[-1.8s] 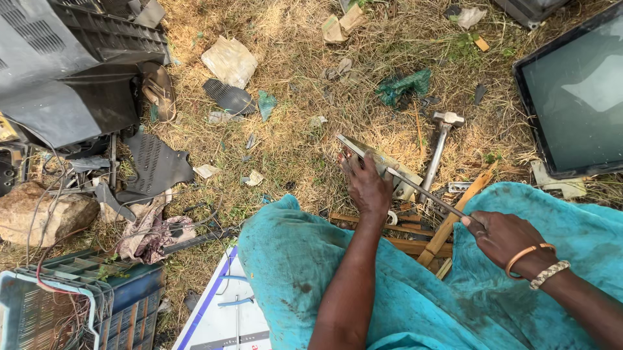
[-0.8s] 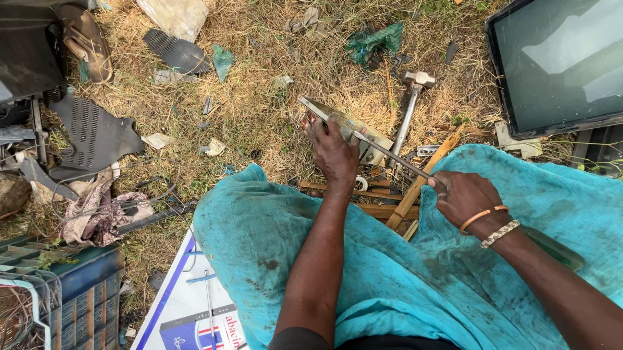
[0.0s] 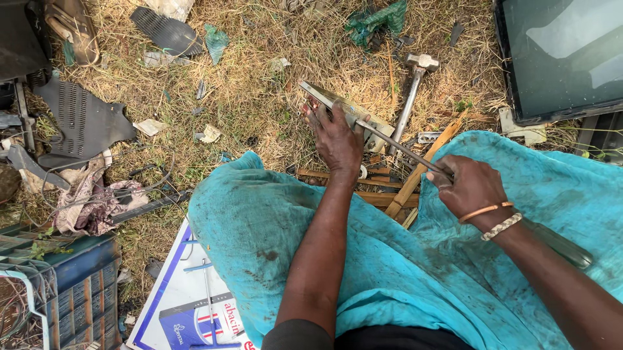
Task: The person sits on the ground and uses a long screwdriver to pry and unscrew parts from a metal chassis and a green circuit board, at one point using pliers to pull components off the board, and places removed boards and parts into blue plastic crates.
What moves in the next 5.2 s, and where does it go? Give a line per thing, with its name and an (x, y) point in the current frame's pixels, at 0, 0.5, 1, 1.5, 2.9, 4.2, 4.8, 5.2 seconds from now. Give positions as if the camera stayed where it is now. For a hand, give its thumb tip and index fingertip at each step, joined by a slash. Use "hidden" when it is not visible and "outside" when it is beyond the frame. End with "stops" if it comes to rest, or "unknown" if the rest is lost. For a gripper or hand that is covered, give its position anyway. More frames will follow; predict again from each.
long green-handled screwdriver: (450, 177) (443, 177) (433, 180) (440, 207) (388, 170) (389, 159) (392, 151) (395, 146)
left hand: (358, 128)/(336, 104) (359, 127)/(336, 104) (365, 127)/(344, 101) (369, 125)/(350, 100) (356, 128)/(348, 97) (360, 131)/(350, 101) (366, 125)/(353, 98) (366, 126)/(355, 98)
right hand: (432, 179)/(441, 178) (426, 175)/(433, 164) (416, 183)/(423, 169) (388, 171)/(401, 161) (362, 121)/(361, 125) (368, 120)/(365, 125) stops

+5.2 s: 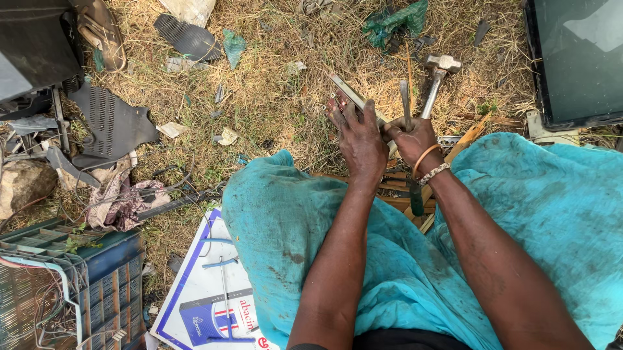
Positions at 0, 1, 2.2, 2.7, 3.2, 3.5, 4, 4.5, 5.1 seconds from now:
long green-handled screwdriver: (412, 151) (416, 149) (448, 135) (440, 140) (432, 146) (426, 150) (548, 157) (551, 218) (476, 235)
metal chassis with small circuit board: (363, 108) (366, 108) (392, 75) (388, 85) (385, 95) (382, 102) (371, 104) (367, 106) (363, 106)
left hand: (381, 131)/(370, 102) (384, 121)/(383, 101) (403, 82)/(398, 71) outside (311, 151)/(297, 129) (397, 125)/(392, 77) (381, 97)/(365, 60) (369, 97)/(349, 61) (370, 101)/(345, 63)
right hand: (385, 128)/(384, 131) (391, 127)/(390, 121) (417, 91)/(423, 82) unknown

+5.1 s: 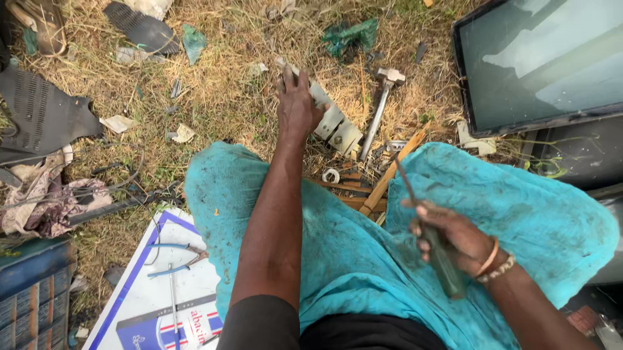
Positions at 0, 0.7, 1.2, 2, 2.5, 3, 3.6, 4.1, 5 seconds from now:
long green-handled screwdriver: (423, 224) (403, 178) (398, 181) (396, 175) (395, 174) (395, 174) (408, 171) (408, 171) (413, 165)
metal chassis with small circuit board: (323, 109) (314, 113) (311, 116) (309, 116) (309, 115) (308, 116) (313, 114) stops
left hand: (329, 105)/(307, 68) (314, 111)/(285, 71) (306, 110)/(277, 75) (301, 111)/(273, 74) (302, 111)/(273, 73) (303, 110)/(267, 71) (312, 112)/(291, 74) (312, 109)/(284, 71) (311, 109)/(284, 77)
right hand: (424, 210)/(405, 203) (431, 222)/(437, 201) (425, 220)/(432, 199) (426, 218)/(432, 196) (427, 217)/(433, 195) (427, 218)/(434, 196) (447, 205)/(446, 192) (443, 208)/(448, 189) (449, 204)/(456, 184)

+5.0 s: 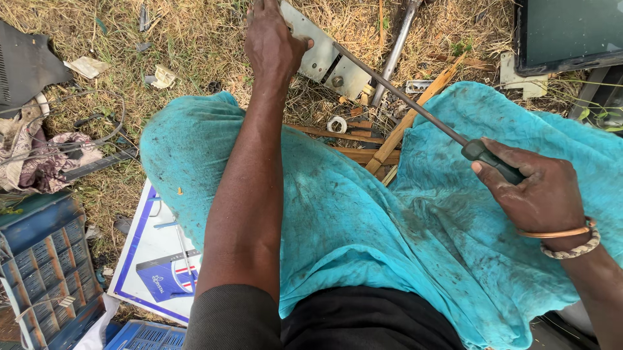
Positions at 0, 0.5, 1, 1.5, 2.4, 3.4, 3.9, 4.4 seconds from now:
long green-handled screwdriver: (433, 119) (441, 119) (435, 114) (426, 131) (421, 133) (421, 136) (423, 143) (421, 148)
left hand: (312, 41)/outside (310, 37)/outside (313, 43)/outside (314, 47)/outside (313, 48)/outside (319, 51)/outside stops
right hand: (472, 170)/(485, 144) (483, 160)/(496, 135) (481, 165)/(495, 140) (423, 119)/(420, 130) (407, 119)/(406, 123) (403, 113)/(405, 129) (394, 128)/(404, 123) (386, 124)/(393, 118)

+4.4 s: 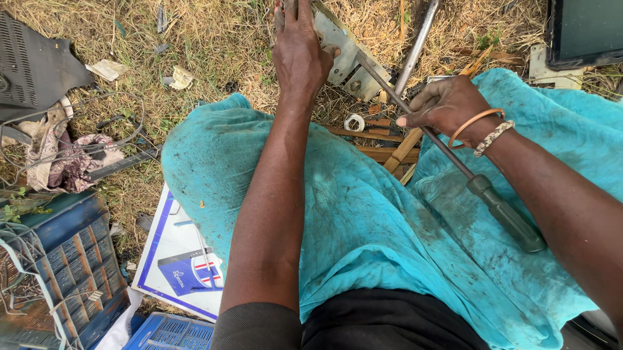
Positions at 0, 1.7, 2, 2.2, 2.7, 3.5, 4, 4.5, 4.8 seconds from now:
long green-handled screwdriver: (448, 153) (377, 175) (377, 175) (377, 175) (377, 175) (377, 175) (377, 175) (438, 182) (457, 175)
metal chassis with small circuit board: (340, 51) hidden outside (363, 10) (354, 19) (357, 19) (355, 25) (336, 44) (335, 40)

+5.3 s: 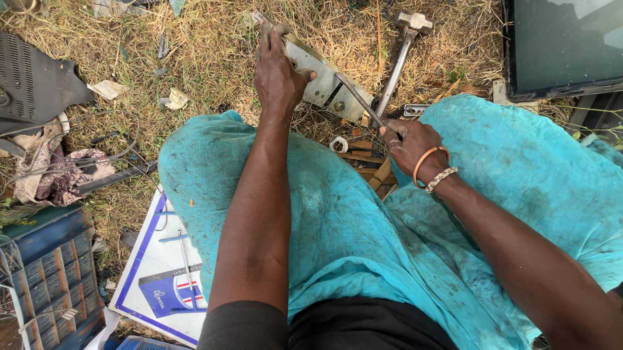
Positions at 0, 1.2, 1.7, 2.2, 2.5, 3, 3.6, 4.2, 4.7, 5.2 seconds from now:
long green-handled screwdriver: (409, 153) (400, 152) (399, 150) (399, 150) (401, 153) (407, 162) (405, 168) stops
metal chassis with small circuit board: (319, 75) (320, 75) (321, 75) (322, 76) (324, 75) (326, 79) (328, 81) stops
left hand: (315, 74)/(289, 31) (317, 73)/(289, 31) (317, 73)/(288, 33) (319, 73)/(284, 26) (320, 73)/(281, 24) (324, 79)/(293, 27) (326, 81)/(297, 30) (324, 78)/(295, 35) (326, 76)/(299, 39) (326, 76)/(301, 42)
right hand: (383, 132)/(384, 128) (381, 133)/(384, 130) (381, 132)/(386, 129) (383, 132)/(386, 129) (382, 133)/(385, 131) (390, 135)/(389, 148) (383, 133)/(385, 142) (382, 137)/(387, 143) (383, 137)/(389, 136) (382, 139)/(388, 137)

